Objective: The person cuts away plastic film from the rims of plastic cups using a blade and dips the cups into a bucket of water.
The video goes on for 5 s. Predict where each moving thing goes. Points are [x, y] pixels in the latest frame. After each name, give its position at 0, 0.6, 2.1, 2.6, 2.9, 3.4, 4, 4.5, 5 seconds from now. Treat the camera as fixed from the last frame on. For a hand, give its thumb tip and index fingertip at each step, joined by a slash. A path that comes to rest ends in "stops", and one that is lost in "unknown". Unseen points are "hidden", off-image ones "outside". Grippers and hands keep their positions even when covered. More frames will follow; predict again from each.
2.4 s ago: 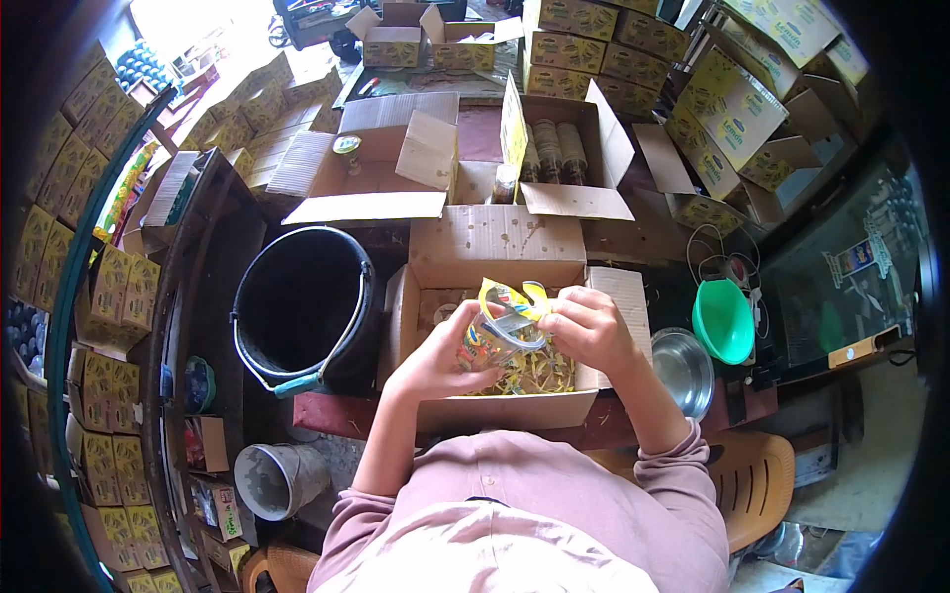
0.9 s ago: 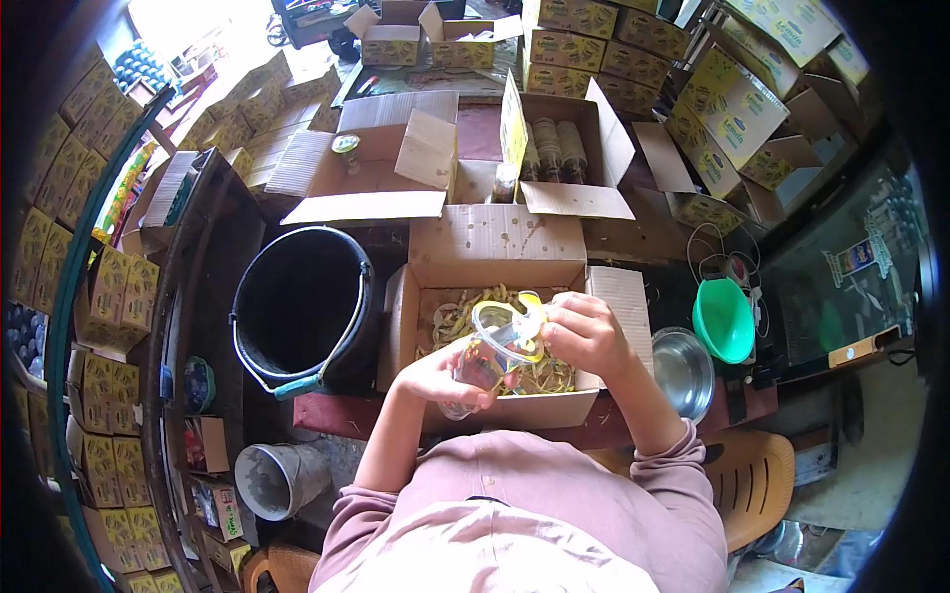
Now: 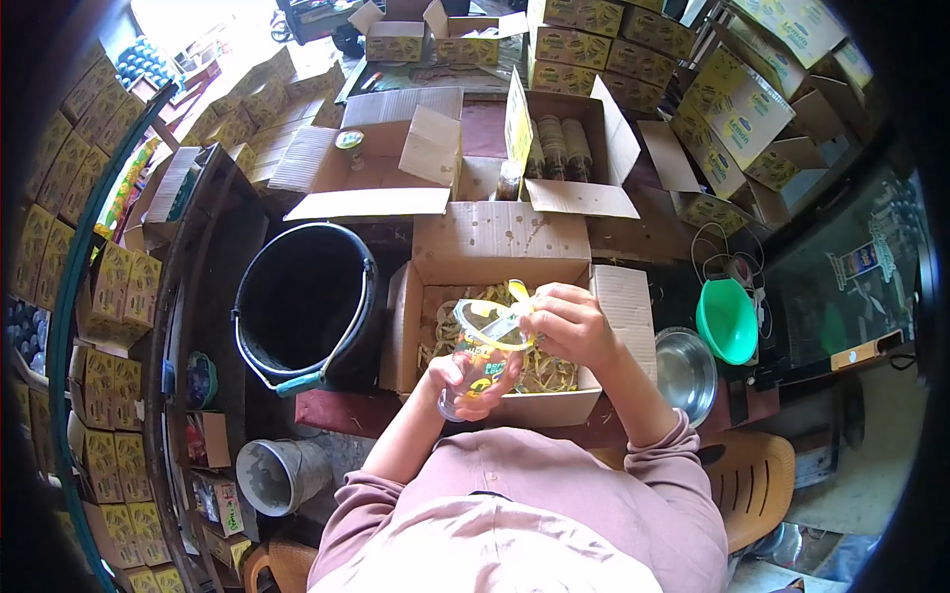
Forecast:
clear printed plastic cup: [478, 360] [496, 315] [480, 337] [480, 329] [497, 333] [469, 317] [476, 314] [479, 323] [488, 330]
small metal blade: [503, 325] [515, 299] [532, 309] [569, 304] [525, 330] [571, 300] [529, 318] [532, 330] [538, 313]
yellow plastic film strip: [518, 292] [536, 268] [538, 294] hidden hidden hidden hidden hidden hidden
left hand: [447, 378]/[513, 369] [520, 348]/[498, 298] [488, 366]/[482, 309] [468, 348]/[472, 298] [479, 356]/[490, 303] [479, 352]/[459, 296] [509, 344]/[454, 291] [509, 351]/[461, 306] [511, 355]/[459, 308]
right hand: [532, 327]/[531, 323] [549, 304]/[545, 300] [563, 328]/[532, 303] [591, 314]/[600, 262] [538, 342]/[527, 278] [590, 317]/[594, 270] [527, 336]/[534, 322] [526, 339]/[537, 331] [533, 325]/[540, 312]

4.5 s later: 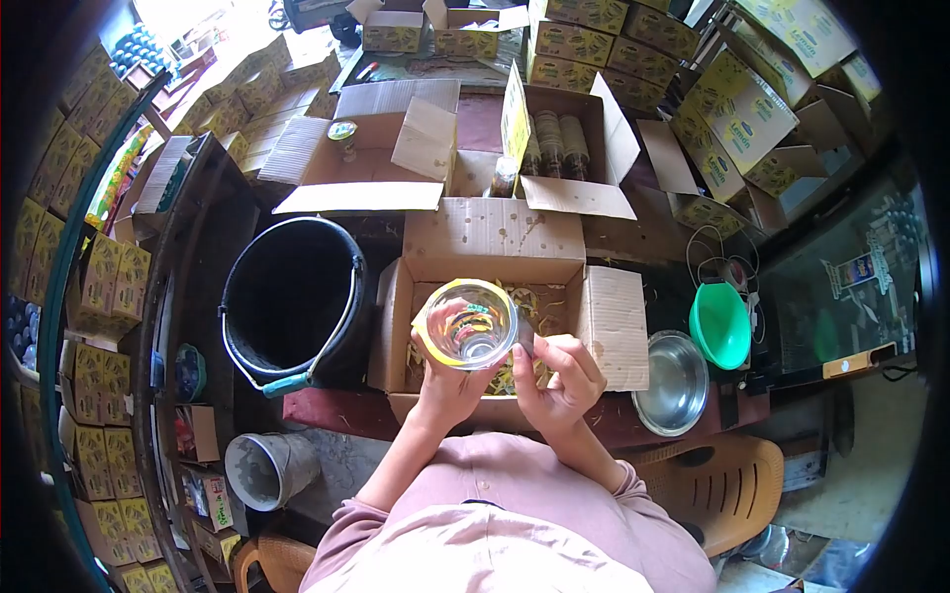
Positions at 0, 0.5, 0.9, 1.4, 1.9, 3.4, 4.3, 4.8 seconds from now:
clear printed plastic cup: [471, 328] [480, 335] [480, 336] [490, 349] [487, 341] [483, 343] [478, 340] [484, 349]
small metal blade: [525, 339] [532, 322] [533, 320] [541, 315] [531, 317] [526, 320] [528, 343] [528, 327]
left hand: [501, 358]/[452, 311] [502, 361]/[450, 312] [497, 361]/[467, 314] [490, 371]/[484, 324] [502, 378]/[486, 314] [494, 374]/[492, 328] [502, 374]/[476, 310] [507, 382]/[485, 319]
right hand: [519, 349]/[532, 341] [527, 334]/[535, 322] [529, 332]/[534, 319] [538, 332]/[542, 321] [531, 332]/[537, 322] [528, 339]/[534, 330] [523, 352]/[535, 350] [527, 342]/[537, 338]

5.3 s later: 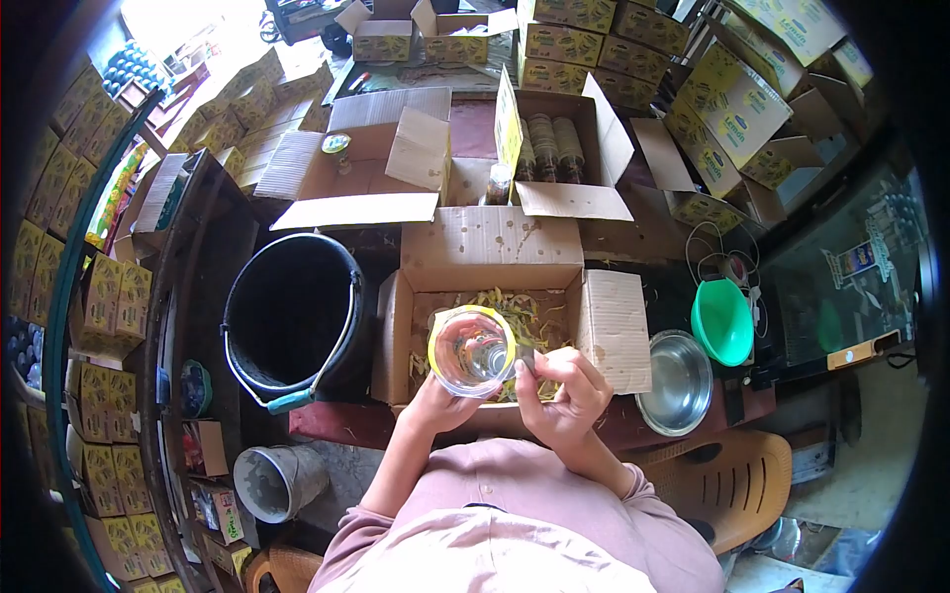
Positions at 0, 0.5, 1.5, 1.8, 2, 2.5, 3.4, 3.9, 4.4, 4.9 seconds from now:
left hand: [501, 385]/[477, 325] [503, 395]/[484, 338] [505, 397]/[487, 343] [504, 396]/[480, 333] [506, 393]/[478, 333] [507, 395]/[489, 339] [494, 403]/[482, 339] [491, 403]/[483, 328] stops
right hand: [524, 368]/[533, 363] [523, 365]/[530, 359] [524, 372]/[534, 369] [531, 370]/[539, 365] [525, 373]/[536, 370] [527, 368]/[536, 363] [524, 364]/[532, 361] [531, 358]/[541, 357] [524, 365]/[534, 361] [532, 350]/[539, 344]

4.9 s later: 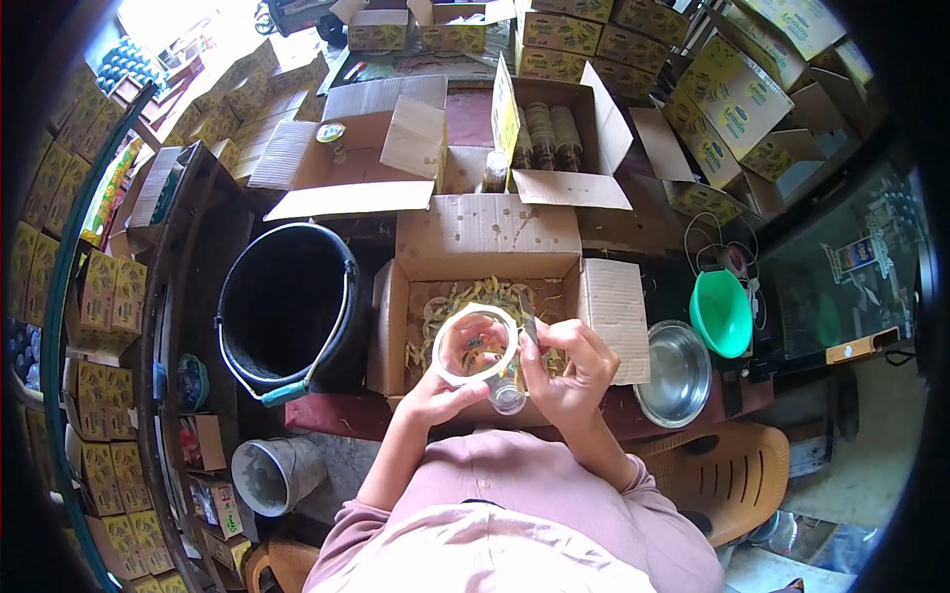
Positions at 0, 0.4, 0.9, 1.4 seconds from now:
small metal blade: [530, 329] [520, 343] [524, 328] [533, 349]
left hand: [488, 392]/[481, 314] [484, 386]/[475, 311] [500, 403]/[493, 331] [498, 399]/[483, 317]
right hand: [529, 340]/[537, 334] [524, 357]/[532, 356] [530, 346]/[536, 341] [529, 363]/[538, 356]

